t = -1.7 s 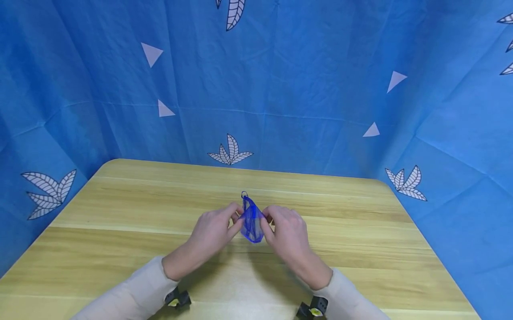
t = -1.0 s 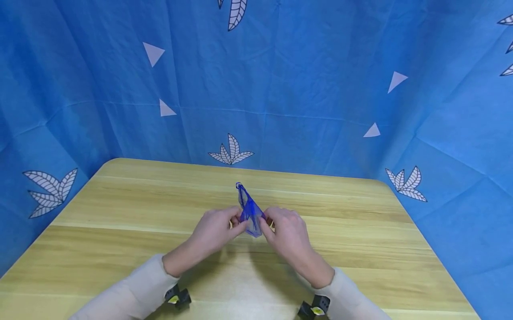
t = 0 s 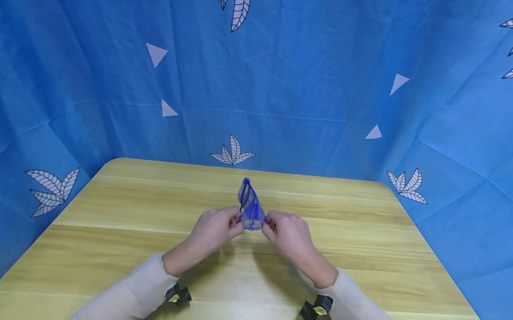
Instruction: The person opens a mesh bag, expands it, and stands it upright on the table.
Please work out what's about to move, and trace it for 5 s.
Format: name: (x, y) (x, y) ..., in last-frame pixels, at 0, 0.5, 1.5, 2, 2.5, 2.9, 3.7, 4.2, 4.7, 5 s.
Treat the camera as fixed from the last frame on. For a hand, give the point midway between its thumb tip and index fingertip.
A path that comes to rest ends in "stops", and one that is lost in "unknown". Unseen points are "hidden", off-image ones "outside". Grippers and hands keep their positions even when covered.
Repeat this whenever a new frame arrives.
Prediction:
blue mesh drawstring bag: (251, 208) (252, 214) (250, 212) (250, 213) (251, 224) (251, 222) (251, 226) (254, 226) (254, 217) (250, 219)
left hand: (241, 223) (243, 223) (244, 213) (245, 214) (247, 216) (248, 215) (249, 218) (250, 218) (242, 207) (238, 206)
right hand: (267, 225) (265, 219) (264, 221) (263, 210) (264, 218) (264, 217) (260, 220) (264, 219) (268, 214) (263, 219)

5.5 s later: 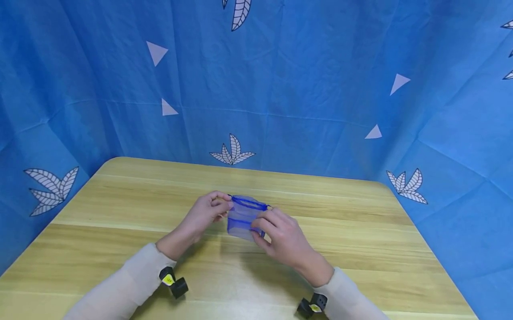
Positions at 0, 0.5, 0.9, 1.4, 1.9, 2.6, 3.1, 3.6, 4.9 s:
blue mesh drawstring bag: (244, 217) (243, 215) (247, 216) (250, 213) (253, 209) (250, 216) (248, 221) (250, 230) (259, 231)
left hand: (234, 202) (236, 201) (241, 205) (243, 205) (238, 198) (245, 206) (244, 213) (249, 222) (255, 240)
right hand: (254, 228) (256, 224) (263, 219) (269, 206) (274, 207) (264, 214) (260, 217) (257, 215) (259, 211)

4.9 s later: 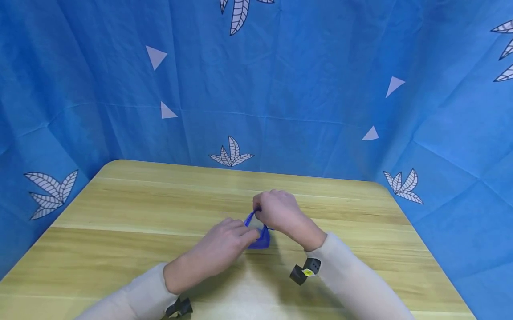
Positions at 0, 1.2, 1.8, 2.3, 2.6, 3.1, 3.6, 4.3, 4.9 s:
blue mesh drawstring bag: (258, 232) (256, 231) (254, 233) (254, 233) (254, 233) (252, 236) (248, 238) (254, 234) (260, 234)
left hand: (255, 240) (258, 240) (256, 233) (256, 234) (257, 233) (257, 225) (259, 217) (259, 216) (252, 223)
right hand: (258, 213) (255, 210) (255, 211) (257, 223) (260, 227) (261, 231) (259, 233) (266, 227) (273, 221)

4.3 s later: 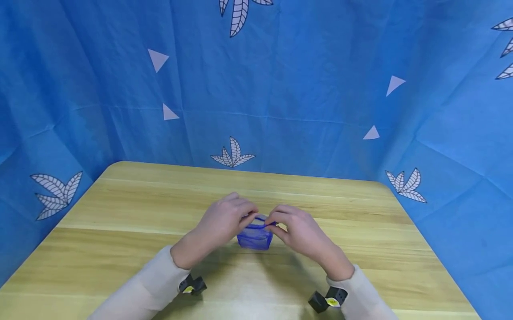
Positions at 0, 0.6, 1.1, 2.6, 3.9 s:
blue mesh drawstring bag: (255, 234) (261, 234) (260, 226) stops
left hand: (260, 215) (252, 223) (247, 207) (246, 212) (244, 213)
right hand: (267, 227) (274, 221) (275, 218) (276, 214) (278, 215)

